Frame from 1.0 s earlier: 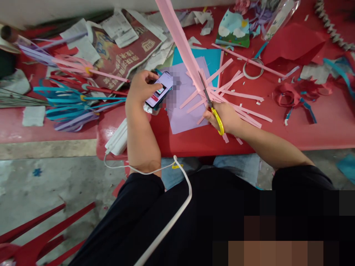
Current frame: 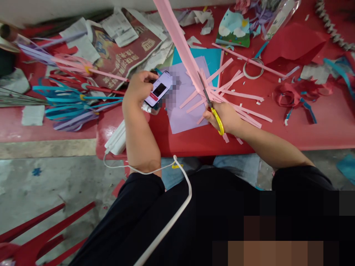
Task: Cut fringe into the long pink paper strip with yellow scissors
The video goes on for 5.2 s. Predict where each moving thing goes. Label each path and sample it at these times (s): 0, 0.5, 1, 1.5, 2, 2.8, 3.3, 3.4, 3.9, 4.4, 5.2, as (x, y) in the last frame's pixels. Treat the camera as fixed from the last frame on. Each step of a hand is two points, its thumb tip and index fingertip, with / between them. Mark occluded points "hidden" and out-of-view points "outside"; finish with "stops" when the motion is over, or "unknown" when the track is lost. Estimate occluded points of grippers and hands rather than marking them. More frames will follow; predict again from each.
long wide pink paper strip: (179, 41) (178, 39) (178, 36) (176, 32) (176, 33) (175, 33) (172, 29) (172, 29) (167, 34) (177, 40) (175, 45)
left hand: (151, 92)/(159, 79) (152, 92)/(159, 80) (151, 92)/(158, 80) (152, 93)/(159, 80) (159, 89)/(159, 80) (161, 87)/(157, 78) (159, 59)/(163, 68) (169, 59)/(181, 71) (199, 77)/(195, 85) (203, 81)/(195, 91) (201, 82)/(190, 95)
right hand: (196, 111)/(207, 114) (196, 111)/(206, 114) (196, 109)/(206, 113) (196, 108)/(207, 114) (198, 109)/(207, 114) (198, 108)/(206, 112) (196, 110)/(206, 113) (196, 111)/(206, 113) (197, 117)/(205, 114) (198, 127)/(204, 119) (197, 115)/(204, 118)

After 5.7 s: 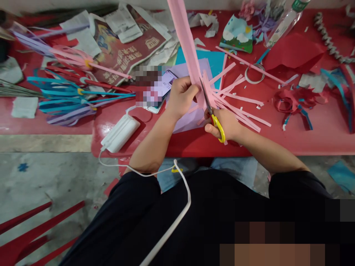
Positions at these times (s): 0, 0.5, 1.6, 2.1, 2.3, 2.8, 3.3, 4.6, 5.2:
long wide pink paper strip: (187, 46) (182, 48) (181, 51) (181, 51) (187, 54) (186, 56) (183, 58) (193, 60) (192, 62)
left hand: (204, 81)/(195, 94) (202, 85)/(196, 99) (201, 78)/(188, 94) (199, 79)/(193, 94) (203, 84)/(193, 97) (205, 81)/(192, 97) (200, 75)/(187, 92) (207, 85)/(190, 100) (205, 88)/(192, 99)
right hand: (202, 127)/(206, 123) (200, 126)/(204, 119) (196, 113)/(204, 120) (201, 128)/(204, 123) (197, 125)/(205, 122) (197, 113)/(210, 127) (199, 128)/(207, 125) (199, 125)/(205, 119) (198, 115)/(208, 117)

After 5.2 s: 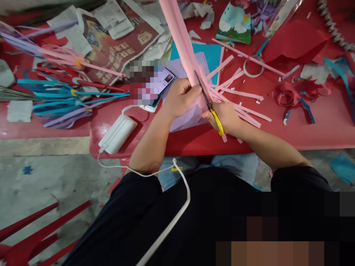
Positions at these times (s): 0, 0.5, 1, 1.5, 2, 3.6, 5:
right hand: (196, 112)/(206, 114) (193, 117)/(205, 113) (191, 123)/(205, 115) (196, 126)/(205, 115) (196, 122)/(204, 114) (192, 116)/(202, 107) (196, 116)/(205, 109)

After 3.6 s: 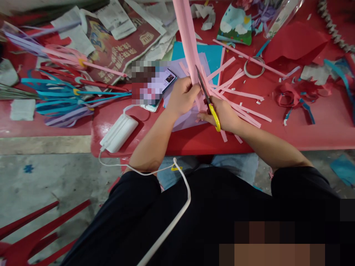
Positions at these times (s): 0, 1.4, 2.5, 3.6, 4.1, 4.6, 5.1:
long wide pink paper strip: hidden (189, 57) (188, 57) (192, 57) (198, 59) (196, 61) (195, 63)
right hand: (193, 115)/(203, 107) (197, 115)/(205, 109) (197, 115)/(206, 108) (193, 117)/(204, 110) (202, 115)/(206, 112) (204, 111)/(208, 116) (201, 118)/(213, 115)

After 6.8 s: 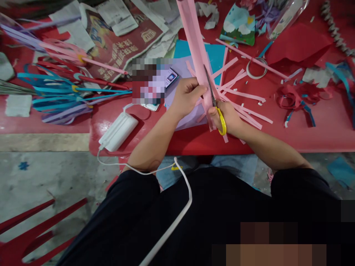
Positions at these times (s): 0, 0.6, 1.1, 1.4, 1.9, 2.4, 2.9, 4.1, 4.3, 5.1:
yellow-handled scissors: (216, 106) (213, 109) (215, 108) (213, 110) (214, 109) (212, 111) stops
long wide pink paper strip: (201, 64) (196, 69) (201, 76) (198, 80) (203, 86) (199, 89) (199, 88) (200, 90) stops
left hand: (209, 82)/(197, 96) (201, 75)/(192, 91) (210, 80)/(195, 95) (199, 70)/(190, 90) (206, 78)/(194, 94) (198, 71)/(190, 90) (198, 73)/(191, 89) (203, 69)/(190, 91) (201, 71)/(190, 92) (202, 74)/(192, 93)
right hand: (207, 110)/(212, 116) (205, 121)/(210, 120) (206, 110)/(210, 124) (202, 111)/(206, 121) (205, 114)/(206, 118) (200, 110)/(206, 120) (195, 116)/(204, 115) (194, 122)/(206, 117) (195, 122)/(206, 116) (196, 117)/(206, 116)

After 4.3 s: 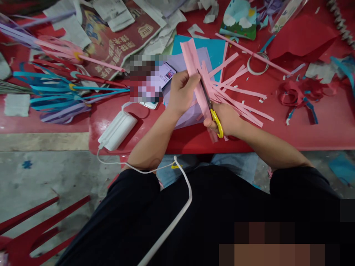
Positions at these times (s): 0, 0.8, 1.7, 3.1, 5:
left hand: (201, 67)/(189, 89) (201, 70)/(191, 90) (210, 79)/(199, 92) unknown

